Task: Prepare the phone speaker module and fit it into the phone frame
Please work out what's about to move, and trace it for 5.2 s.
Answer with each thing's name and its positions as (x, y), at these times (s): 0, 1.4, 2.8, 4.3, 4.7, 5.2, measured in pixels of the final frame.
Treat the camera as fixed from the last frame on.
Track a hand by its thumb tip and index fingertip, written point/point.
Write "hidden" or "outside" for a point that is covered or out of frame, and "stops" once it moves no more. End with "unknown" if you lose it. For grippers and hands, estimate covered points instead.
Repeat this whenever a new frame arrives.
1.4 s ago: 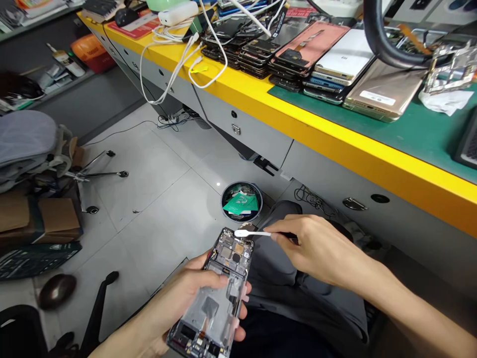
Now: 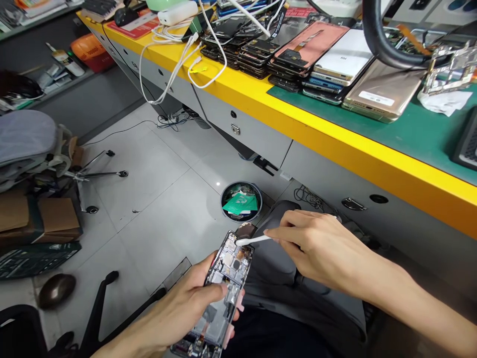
opened phone frame: (218, 298) (224, 291) (223, 292) (215, 275) stops
white toothbrush: (268, 237) (274, 243) (289, 239) (267, 220) (258, 229) (282, 200)
left hand: (234, 282)/(238, 260) (238, 275)/(241, 271) (238, 277)/(238, 258) (229, 260)/(234, 247) (231, 259)/(237, 246) (231, 254)/(240, 242)
right hand: (287, 238)/(276, 244) (294, 248)/(268, 241) (302, 242)/(286, 241) (274, 220)/(265, 214) (268, 232)/(254, 226) (290, 212)/(280, 201)

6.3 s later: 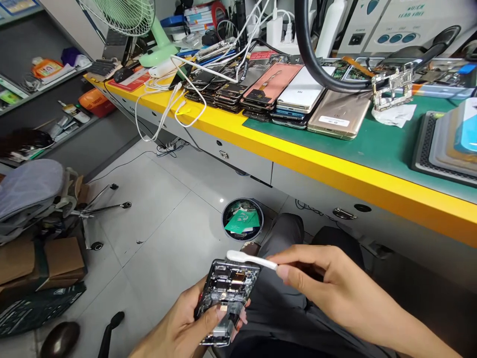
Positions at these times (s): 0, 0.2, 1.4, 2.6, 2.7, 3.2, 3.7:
opened phone frame: (224, 301) (224, 302) (247, 335) (227, 244) (229, 245) (206, 243) (215, 265)
white toothbrush: (274, 266) (277, 256) (289, 245) (317, 249) (317, 254) (290, 308) (278, 326)
left hand: (231, 303)/(245, 298) (231, 304)/(246, 298) (242, 314)/(280, 295) (203, 227)/(241, 215) (206, 227)/(241, 221) (164, 243)/(228, 210) (165, 329)/(250, 250)
right hand: (276, 264)/(262, 263) (280, 256)/(267, 253) (265, 241)/(262, 249) (293, 244)/(283, 258) (292, 252)/(284, 270) (297, 325)/(291, 344) (272, 331)/(263, 331)

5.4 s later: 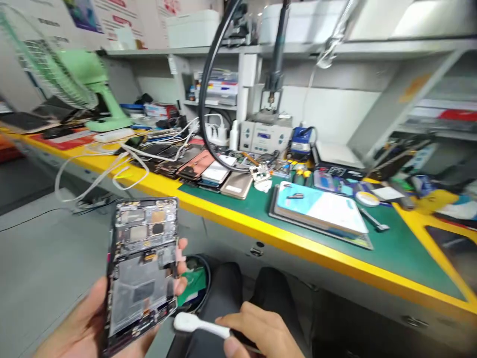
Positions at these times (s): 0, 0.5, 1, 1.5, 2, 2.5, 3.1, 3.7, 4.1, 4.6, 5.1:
opened phone frame: hidden hidden (271, 159) (325, 136) (327, 130) (331, 142) (326, 154) (327, 154) (331, 149) (341, 145) (347, 145)
white toothbrush: hidden outside outside (416, 172) stops
metal tweezers: hidden hidden (342, 194) (327, 192) (419, 150) (402, 177) (389, 190) (390, 192) (388, 193) (396, 194) (395, 196)

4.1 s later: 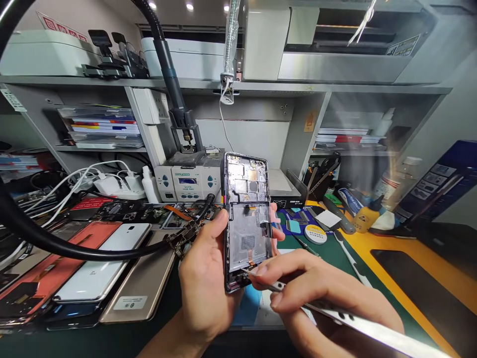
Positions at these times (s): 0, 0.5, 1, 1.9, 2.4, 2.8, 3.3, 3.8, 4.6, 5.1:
opened phone frame: (247, 219) (254, 219) (261, 221) (255, 219) (254, 220) (254, 219) (249, 221) (254, 220) (260, 224) (255, 224)
metal tweezers: (339, 315) (350, 315) (350, 318) (342, 330) (343, 330) (345, 329) (343, 322) (345, 325) (346, 328) (332, 337)
left hand: (226, 209)/(260, 203) (231, 216)/(260, 203) (236, 222)/(260, 203) (232, 216)/(260, 203) (229, 217)/(260, 201) (228, 217)/(256, 197) (224, 212)/(271, 207) (225, 220)/(262, 199) (229, 219)/(269, 200) (234, 220)/(274, 210)
right hand: (289, 305)/(279, 327) (289, 304)/(286, 326) (292, 305)/(290, 335) (292, 313)/(283, 341) unknown

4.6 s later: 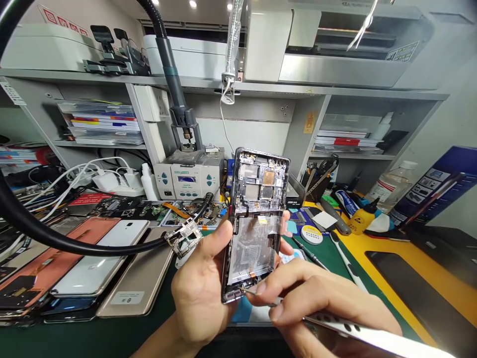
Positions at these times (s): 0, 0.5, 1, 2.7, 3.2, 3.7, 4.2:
opened phone frame: (256, 223) (252, 222) (259, 222) (247, 219) (240, 219) stops
metal tweezers: (335, 323) (322, 332) (327, 336) (313, 333) (306, 325) (298, 317) (300, 314)
left hand: (226, 217)/(266, 200) (231, 218)/(271, 209) (227, 226)/(275, 205) (226, 215)/(264, 208) (219, 212)/(260, 207) (221, 211)/(256, 201) (221, 210)/(256, 199)
right hand: (284, 311)/(275, 333) (276, 314)/(276, 337) (277, 311)/(280, 345) (270, 317)/(267, 340) unknown

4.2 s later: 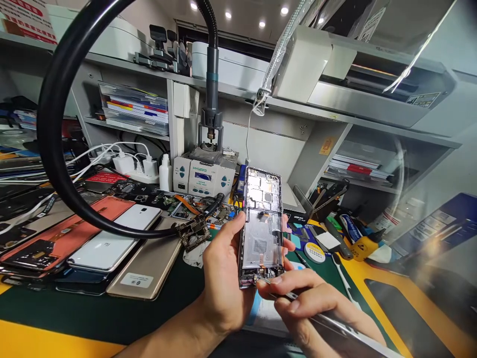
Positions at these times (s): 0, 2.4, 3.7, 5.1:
metal tweezers: (320, 320) (326, 331) (340, 326) hidden
left hand: (245, 212)/(279, 208) (247, 216)/(294, 223) (252, 217)/(284, 213) (253, 216)/(282, 214)
right hand: (283, 304)/(287, 319) (286, 313)/(298, 341) (291, 304)/(296, 317) unknown

